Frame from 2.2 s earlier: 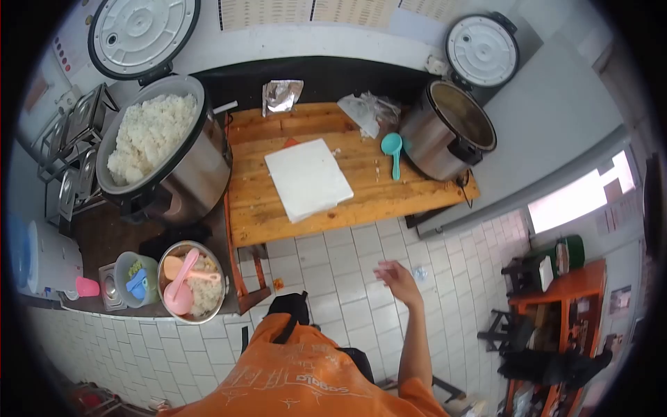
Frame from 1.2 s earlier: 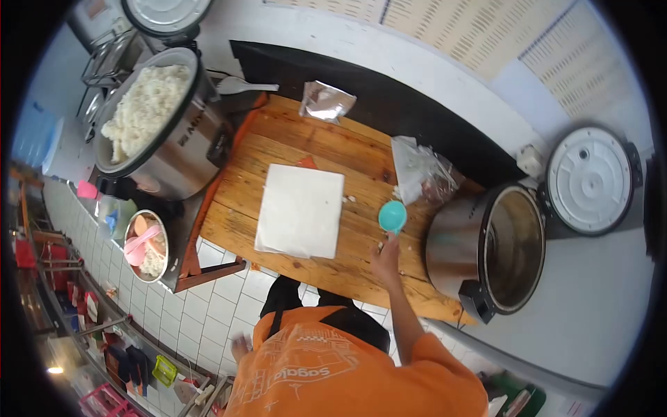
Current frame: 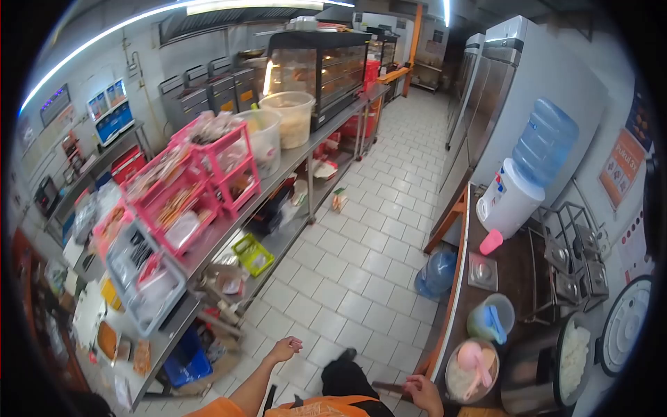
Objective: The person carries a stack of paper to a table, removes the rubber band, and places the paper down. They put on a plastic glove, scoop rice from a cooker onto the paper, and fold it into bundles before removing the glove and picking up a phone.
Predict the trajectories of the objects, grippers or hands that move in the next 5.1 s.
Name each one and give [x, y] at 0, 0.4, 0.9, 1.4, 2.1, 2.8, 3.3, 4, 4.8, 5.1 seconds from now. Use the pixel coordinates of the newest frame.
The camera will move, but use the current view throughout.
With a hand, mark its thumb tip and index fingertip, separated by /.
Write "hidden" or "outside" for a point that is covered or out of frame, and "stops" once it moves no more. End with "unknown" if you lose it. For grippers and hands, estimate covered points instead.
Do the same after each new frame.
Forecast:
colorful orange box: hidden [327, 26] [327, 26] [327, 26] [334, 15] [340, 25] [348, 24] hidden hidden hidden
yellow glove box: hidden hidden [346, 30] [346, 30] [346, 30] [344, 31] [352, 31] [371, 30] hidden hidden
left hand: [296, 346]/[298, 345] [297, 315]/[291, 317] [333, 209]/[330, 212] [370, 67]/[369, 65] [344, 18]/[339, 15] [340, 24]/[337, 18] [353, 30]/[346, 22] [373, 28]/[368, 21] [401, 83]/[398, 87] [417, 106]/[417, 111]
right hand: [406, 386]/[407, 381] [389, 195]/[385, 193] [384, 116]/[381, 117] [396, 67]/[395, 66] [347, 24]/[343, 23] [344, 31]/[338, 30] [347, 27]/[346, 26] [375, 26]/[374, 26] [401, 84]/[397, 81] [404, 103]/[399, 104]

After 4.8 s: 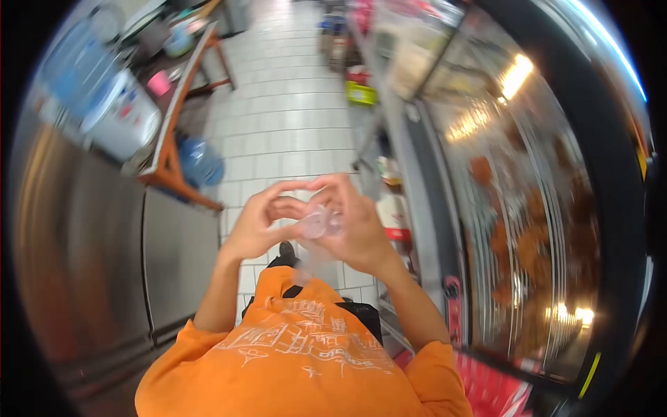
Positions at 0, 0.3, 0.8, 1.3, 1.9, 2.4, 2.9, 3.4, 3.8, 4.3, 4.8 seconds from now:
left hand: [304, 225]/[307, 189] [224, 140]/[225, 134] [242, 53]/[247, 57] [216, 21]/[217, 21] outside outside outside outside outside [197, 0]/[194, 5] outside/[179, 3]
right hand: [304, 230]/[317, 192] [264, 141]/[275, 117] [257, 53]/[256, 40] [217, 9]/[220, 8] outside outside outside outside outside outside [195, 15]/[193, 15]

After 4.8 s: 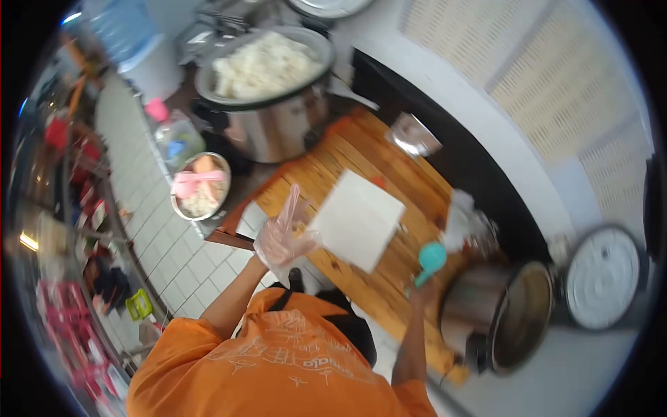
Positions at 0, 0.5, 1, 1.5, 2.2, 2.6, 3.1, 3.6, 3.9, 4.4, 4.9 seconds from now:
teal rice scoop: [430, 261] [295, 61] [259, 81] [294, 58] [242, 91] [254, 59] [252, 62] [261, 64] [353, 176] [362, 216] [420, 271]
left hand: [314, 241]/[292, 186] [218, 78]/[208, 64] [210, 76]/[199, 63] [207, 72]/[199, 64] [216, 71]/[209, 64] [211, 46]/[208, 26] [257, 24]/[260, 26] outside [284, 148]/[297, 134] [331, 225]/[342, 193] [366, 227]/[371, 211]
right hand: [412, 278]/[427, 277] [310, 70]/[315, 70] [263, 68]/[284, 73] [288, 43]/[311, 48] [245, 82]/[266, 83] [255, 63]/[261, 63] [259, 64]/[249, 82] [265, 70]/[250, 88] [355, 186]/[335, 195] [365, 228]/[377, 218] [376, 250]/[380, 236]

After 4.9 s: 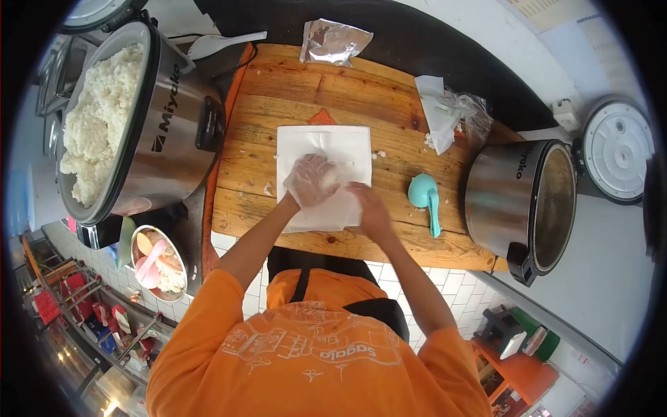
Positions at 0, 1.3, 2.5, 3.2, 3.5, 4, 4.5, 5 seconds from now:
paper-wrapped rice bundle: [327, 179] [321, 186] [312, 198] [322, 197] [329, 192] [274, 205] [256, 216] [277, 67]
silver foil pouch: [333, 43] [333, 43] [333, 43] [333, 43] [333, 43] [333, 43] [267, 22] hidden
left hand: [338, 186]/[333, 162] [292, 229]/[291, 210] [285, 198]/[284, 174] [296, 201]/[296, 195] [315, 208]/[313, 196] [279, 198]/[282, 191] [260, 209]/[256, 197] [288, 62]/[270, 56]
right hand: [364, 207]/[360, 189] [358, 218]/[354, 211] [329, 221]/[321, 209] [342, 201]/[344, 191] [330, 206]/[339, 193] [322, 134]/[329, 112] [283, 13]/[286, 14] [401, 86]/[425, 71]

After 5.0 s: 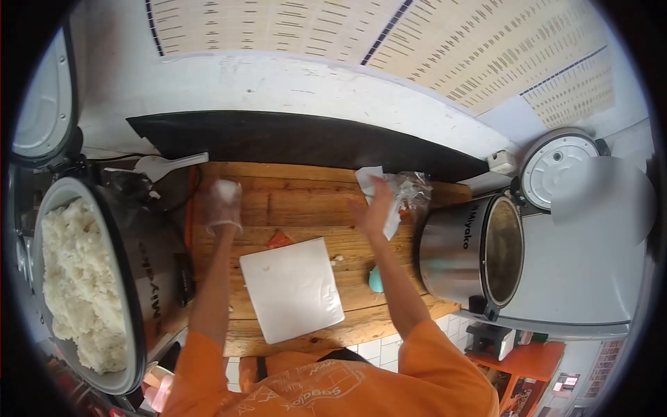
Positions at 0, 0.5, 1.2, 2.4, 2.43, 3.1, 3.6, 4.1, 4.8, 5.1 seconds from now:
crumpled plastic and paper wrapping: [396, 196] [392, 189] [377, 240] [335, 289] [344, 286] [383, 194] [379, 276] [395, 340] [391, 320] [422, 335]
left hand: [236, 190]/[217, 184] [262, 239]/[248, 225] [376, 268]/[375, 249] [330, 305]/[326, 302] [338, 309]/[331, 307] [327, 291]/[320, 274] [321, 291]/[313, 273] [317, 290]/[313, 272] [321, 291]/[319, 274] [325, 292]/[322, 275]
right hand: [348, 200]/[369, 181] [385, 192]/[389, 184] [379, 263]/[371, 258] [494, 291]/[490, 276] [478, 304]/[472, 284] [382, 208]/[384, 197] [382, 281]/[382, 266] [390, 326]/[379, 313] [391, 328]/[398, 318] [417, 344]/[420, 342]

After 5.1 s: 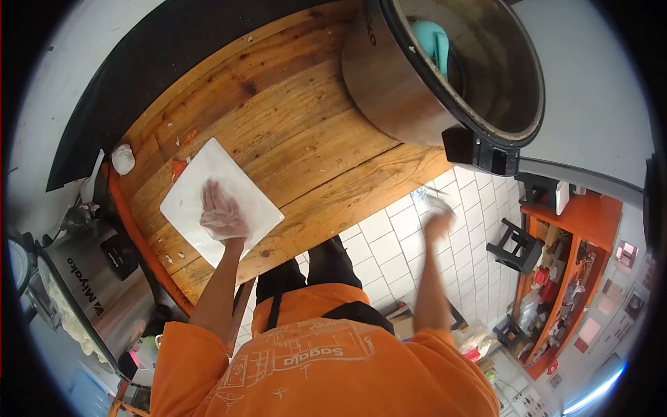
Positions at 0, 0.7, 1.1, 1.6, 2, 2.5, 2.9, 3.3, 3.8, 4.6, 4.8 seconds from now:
teal rice scoop: [432, 44] [432, 44] [432, 44] [432, 44] [432, 44] [431, 42] outside [588, 129] [358, 147] [96, 335] [98, 339]
stack of white paper: [221, 202] [221, 202] [221, 202] [221, 202] [218, 207] [229, 199] [251, 208] [243, 209] stops
crumpled plastic and paper wrapping: [432, 203] [513, 142] hidden hidden hidden hidden hidden hidden hidden hidden hidden
left hand: [232, 200]/[216, 182] [238, 203]/[224, 183] [192, 265]/[208, 225] [143, 305]/[141, 253] [183, 243]/[178, 234] [207, 223]/[189, 226] [213, 224]/[202, 224] [176, 173]/[176, 172] [159, 242]/[153, 234] [104, 380]/[99, 384] [104, 381]/[100, 383]
right hand: [428, 218]/[433, 213] [500, 146]/[516, 148] [428, 209]/[435, 201] [206, 326]/[202, 325] [252, 333]/[238, 316] [437, 54]/[438, 53] [547, 14]/[538, 16] [601, 153]/[594, 132] [423, 154]/[399, 133] [87, 338]/[82, 318] [90, 338]/[86, 326]

